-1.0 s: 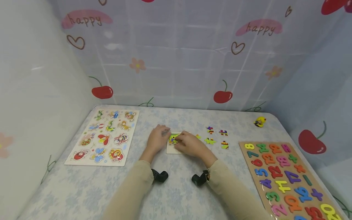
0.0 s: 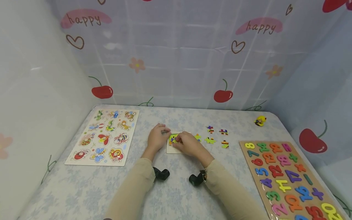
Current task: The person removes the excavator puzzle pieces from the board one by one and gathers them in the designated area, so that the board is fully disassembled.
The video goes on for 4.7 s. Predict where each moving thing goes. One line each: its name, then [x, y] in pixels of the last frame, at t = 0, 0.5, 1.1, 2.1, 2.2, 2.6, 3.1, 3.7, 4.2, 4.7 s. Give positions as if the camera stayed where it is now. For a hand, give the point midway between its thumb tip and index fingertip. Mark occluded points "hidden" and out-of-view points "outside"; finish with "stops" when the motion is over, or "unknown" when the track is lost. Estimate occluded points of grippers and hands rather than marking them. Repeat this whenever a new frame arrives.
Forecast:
green, purple and red jigsaw piece: [173, 141] [173, 141] [173, 139] [173, 141] [173, 141] [174, 140] [180, 139] [196, 127] stops
right hand: [176, 143] [177, 144] [177, 142] [177, 142] [177, 142] [177, 142] [179, 143] [196, 127] [201, 126] [189, 127]

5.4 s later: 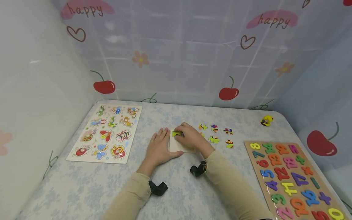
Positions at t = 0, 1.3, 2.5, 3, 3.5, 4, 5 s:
green corner jigsaw piece with dark spot: [176, 133] [176, 135] [202, 115] stops
right hand: [176, 134] [176, 136] [203, 114] [204, 117] [196, 117] [182, 135] [183, 134]

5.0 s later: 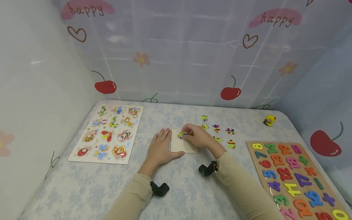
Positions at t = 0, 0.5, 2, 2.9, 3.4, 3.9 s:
jigsaw piece with blue cab window: [182, 135] [206, 118] [215, 120] stops
right hand: [185, 134] [209, 119] [216, 117] [191, 138] [190, 138] unknown

